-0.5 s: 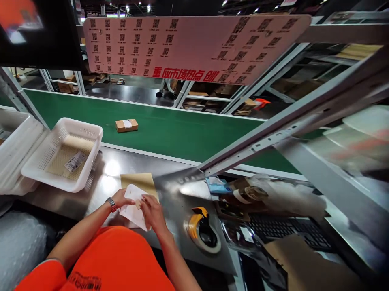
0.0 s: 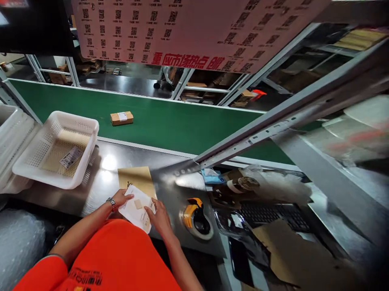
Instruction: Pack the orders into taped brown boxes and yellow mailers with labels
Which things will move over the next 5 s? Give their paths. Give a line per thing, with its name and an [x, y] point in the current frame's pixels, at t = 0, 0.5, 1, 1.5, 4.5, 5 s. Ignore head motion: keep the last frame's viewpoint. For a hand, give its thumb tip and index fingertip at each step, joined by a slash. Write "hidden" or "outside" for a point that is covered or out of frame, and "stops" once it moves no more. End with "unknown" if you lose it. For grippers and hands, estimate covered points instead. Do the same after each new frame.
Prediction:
stack of white sachets: [138, 208] [145, 212] [154, 213] [168, 220] hidden [150, 209]
yellow padded mailer: [136, 183] [136, 183] [136, 183] [141, 193] [139, 188] [138, 188]
left hand: [137, 196]/[132, 198] [145, 200]/[140, 201] [158, 208]/[153, 208] [154, 201]/[150, 205] [137, 203]/[134, 203] [135, 200]/[135, 203]
right hand: [146, 206]/[148, 200] [153, 220]/[155, 208] [154, 230]/[158, 203] [170, 233]/[171, 216] unknown

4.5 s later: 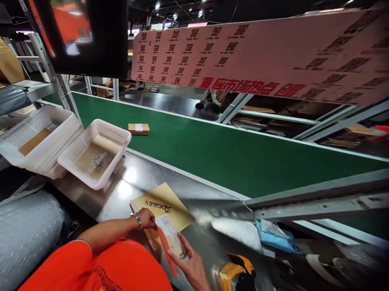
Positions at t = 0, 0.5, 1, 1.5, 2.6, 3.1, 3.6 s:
yellow padded mailer: [162, 212] [161, 211] [160, 210] [161, 209] [165, 220] [164, 227] [163, 236]
left hand: [156, 228]/[153, 227] [154, 224]/[153, 227] [153, 222]/[155, 226] [157, 226]/[158, 229] [165, 237]/[162, 223] unknown

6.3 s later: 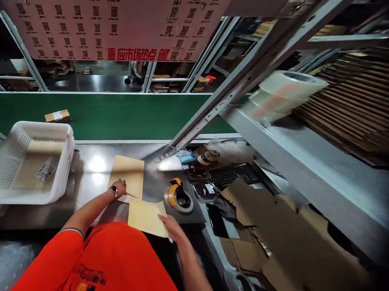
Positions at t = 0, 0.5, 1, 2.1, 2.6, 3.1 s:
yellow padded mailer: [148, 218] [136, 194] [136, 197] [133, 182] [133, 182] [127, 183]
left hand: [126, 194]/[125, 190] [143, 205]/[142, 205] [130, 216]/[136, 202] [125, 199]/[127, 184] [127, 203]/[131, 185] [125, 206]/[131, 188]

